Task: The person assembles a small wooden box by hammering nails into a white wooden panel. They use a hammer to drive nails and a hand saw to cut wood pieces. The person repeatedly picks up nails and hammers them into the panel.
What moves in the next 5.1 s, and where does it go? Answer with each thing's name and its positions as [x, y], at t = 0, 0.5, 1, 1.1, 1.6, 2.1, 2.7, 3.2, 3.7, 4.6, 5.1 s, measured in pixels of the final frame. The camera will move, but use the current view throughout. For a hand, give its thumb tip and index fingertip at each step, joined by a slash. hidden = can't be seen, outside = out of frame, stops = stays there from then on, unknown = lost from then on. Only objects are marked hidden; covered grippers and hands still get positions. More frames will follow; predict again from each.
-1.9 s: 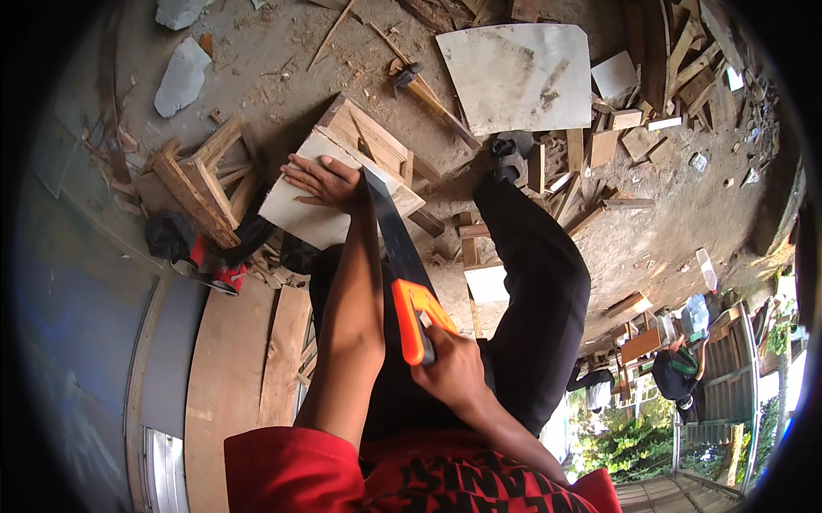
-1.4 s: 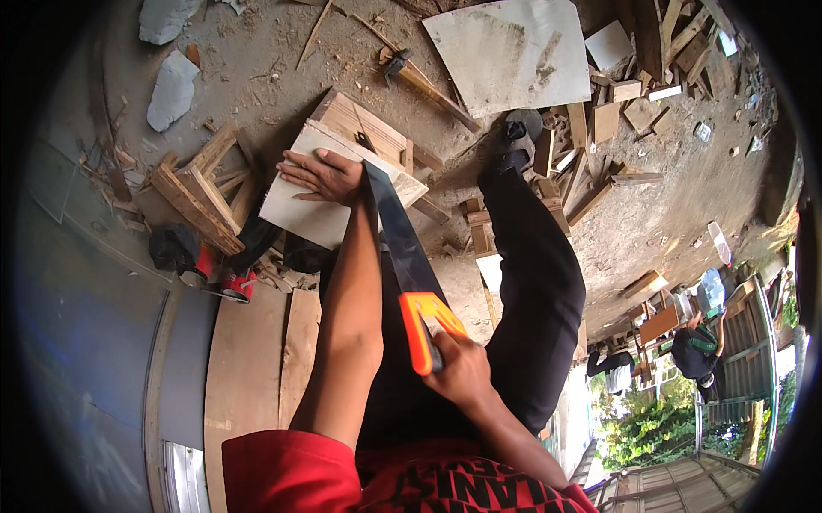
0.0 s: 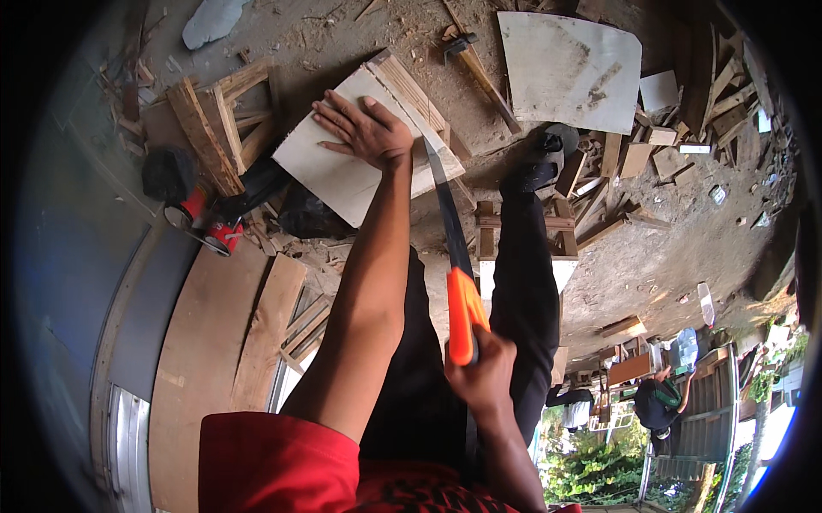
hand saw with orange handle: [457, 254] [454, 281] [449, 230] [454, 274] [460, 257] [469, 285] [564, 169] [562, 50] stops
right hand: [446, 344]/[458, 336] [454, 352]/[464, 349] [453, 325]/[464, 319] [456, 348]/[464, 342] [452, 357]/[467, 351] [449, 367]/[465, 357] [530, 265]/[541, 256] [529, 117]/[538, 97] [397, 117]/[397, 114] [424, 117]/[422, 118] [432, 102]/[428, 82]

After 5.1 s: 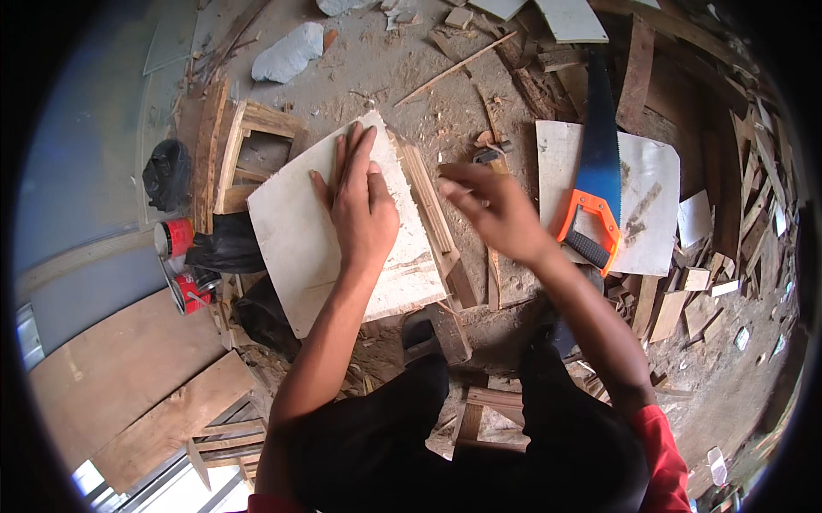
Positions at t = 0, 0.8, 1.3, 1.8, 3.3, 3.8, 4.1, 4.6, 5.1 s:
white wooden panel: [344, 228] [344, 228] [344, 228] [344, 228] [344, 228] [343, 244] [322, 277] [260, 280] [259, 275]
claw hammer with wooden handle: [501, 173] [500, 187] [454, 141] [441, 156] [538, 222] [542, 233] stops
left hand: [371, 172]/[370, 132] [364, 163]/[354, 130] [364, 159]/[353, 125] [364, 159]/[356, 122] [375, 151]/[367, 117] [366, 140]/[358, 135] [306, 130]/[310, 170] [198, 122]/[219, 167] [221, 107]/[229, 159]
right hand: [447, 187]/[449, 171] [504, 211]/[521, 202] [455, 148]/[445, 142] [443, 180]/[452, 155] [531, 239]/[543, 231] [405, 279]/[410, 238] [420, 289]/[416, 263] [392, 347]/[390, 332] [420, 315]/[417, 308]

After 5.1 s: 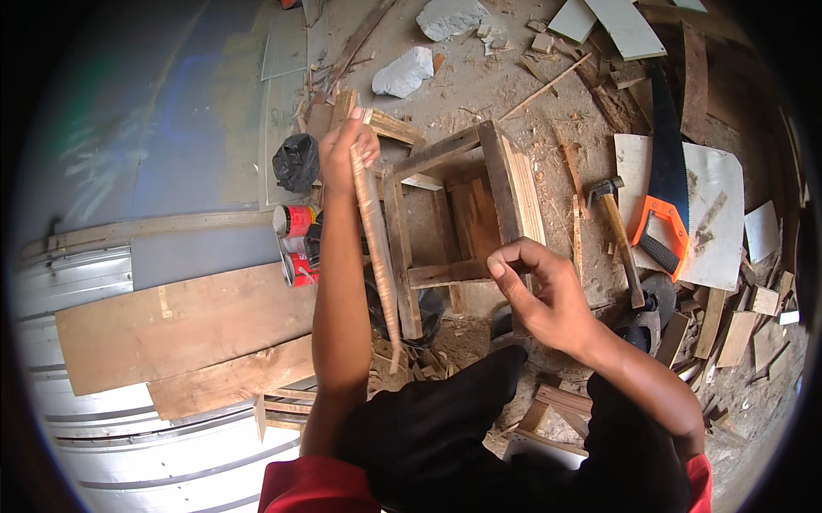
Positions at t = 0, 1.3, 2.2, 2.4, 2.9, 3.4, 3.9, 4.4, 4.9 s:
white wooden panel: [375, 237] [457, 211] [457, 216] [456, 214] [461, 219] [459, 221] [471, 225] [474, 178] [476, 167]
wooden box frame: [462, 215] [462, 215] [462, 215] [462, 215] [462, 215] [462, 215] [455, 297] [495, 255] [505, 234]
left hand: [357, 110]/[362, 147] [390, 235]/[392, 223] [393, 235]/[392, 220] [371, 207]/[374, 196] [385, 178]/[392, 174] [382, 179]/[391, 177] [385, 172]/[392, 180] [374, 150]/[391, 151] [380, 147]/[404, 143]
right hand: [494, 267]/[493, 265] [513, 234]/[533, 196] [525, 213]/[536, 185] [507, 155]/[532, 122] [495, 152]/[509, 119] [499, 158]/[503, 128] [501, 150]/[539, 144] [482, 93]/[511, 83] [499, 123]/[522, 112]

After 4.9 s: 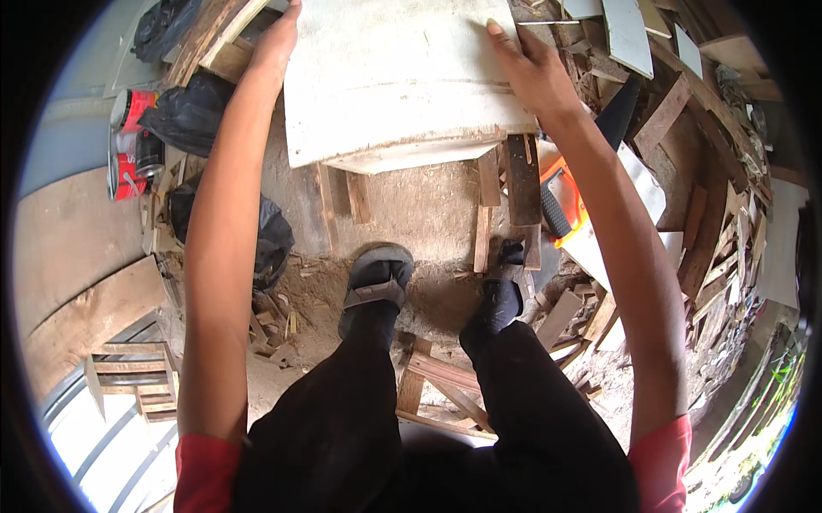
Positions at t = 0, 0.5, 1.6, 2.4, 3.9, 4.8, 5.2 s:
white wooden panel: [405, 67] [413, 55] stops
claw hammer with wooden handle: [541, 130] [541, 130] [584, 147] [583, 155] stops
wooden box frame: [417, 156] [435, 152] stops
left hand: [288, 9]/[318, 15] [405, 24]/outside [440, 40]/[421, 3] [206, 121]/[189, 117] [278, 131]/[271, 126] [210, 191]/[211, 180] [422, 104]/[444, 67]
right hand: [486, 28]/[505, 35] [482, 21]/[490, 35] [580, 171]/[586, 157] [467, 325]/[463, 301] [434, 314]/[421, 286] [424, 309]/[415, 248] [544, 236]/[544, 200]

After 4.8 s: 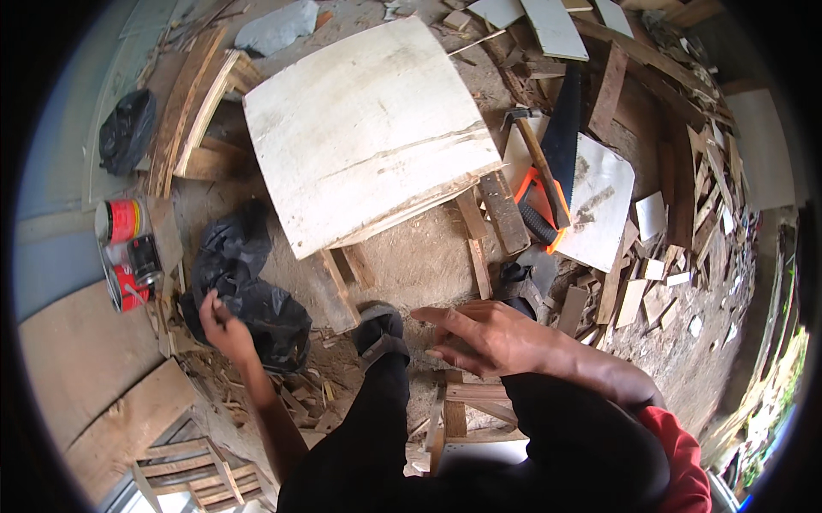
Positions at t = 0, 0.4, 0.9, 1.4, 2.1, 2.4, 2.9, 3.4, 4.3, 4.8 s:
claw hammer with wooden handle: [539, 164] [539, 164] [539, 164] hidden hidden hidden hidden hidden [543, 150] [538, 145]
small metal nail: hidden hidden hidden hidden hidden hidden [223, 298] [465, 179] [471, 156] [478, 159]
small metal nail: hidden [512, 256] [563, 223] [457, 334] [439, 333] [441, 328] [435, 327] [559, 227] hidden hidden
left hand: [217, 297]/[214, 287] [391, 195]/[396, 148] [379, 224]/[379, 202] [228, 273]/[224, 269] [232, 238]/[225, 232] [232, 237]/[222, 233] [214, 310]/[213, 302] [448, 195]/[460, 174] [466, 159]/[466, 153] [471, 161]/[476, 154]
right hand: [445, 352]/[421, 305] [524, 263]/[516, 231] [568, 232]/[557, 214] [473, 350]/[464, 328] [456, 352]/[442, 332] [463, 348]/[449, 327] [460, 348]/[446, 328] [583, 231]/[568, 229] [551, 191]/[564, 168] [540, 170]/[546, 164]

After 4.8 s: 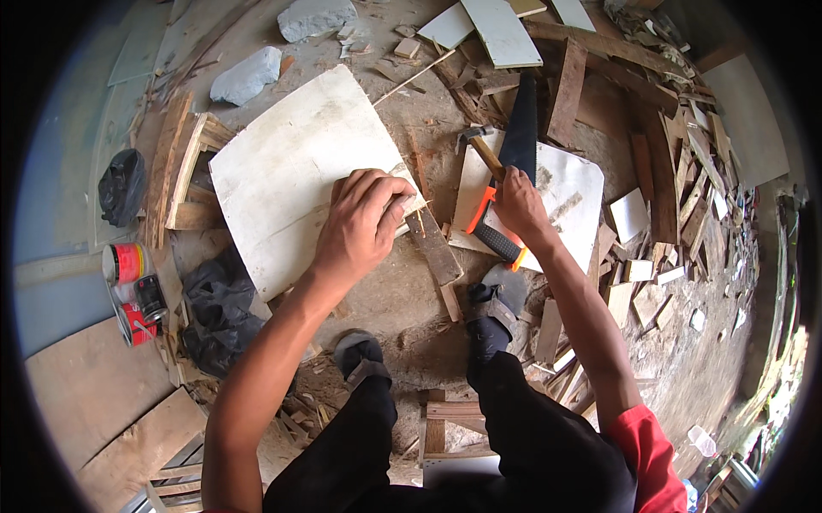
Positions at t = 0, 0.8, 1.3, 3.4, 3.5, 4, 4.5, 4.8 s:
claw hammer with wooden handle: [492, 164] [439, 169] [518, 172] [469, 225] [469, 232] [466, 228] [474, 228] [479, 221]
small metal nail: [407, 196] [405, 195] [405, 195] [416, 208] [419, 207] stops
left hand: [401, 199]/[404, 191] [403, 199]/[399, 192] [401, 200]/[400, 190] [405, 212]/[399, 206] [409, 213]/[403, 208] [411, 214]/[404, 211] [411, 214]/[407, 210] [408, 211]/[408, 200]
right hand: [500, 188]/[507, 180] [433, 216]/[443, 214] [505, 202]/[509, 218] [491, 290]/[498, 266] [493, 292]/[501, 266] [482, 289]/[492, 261] [486, 285]/[501, 266] [488, 275]/[503, 257]

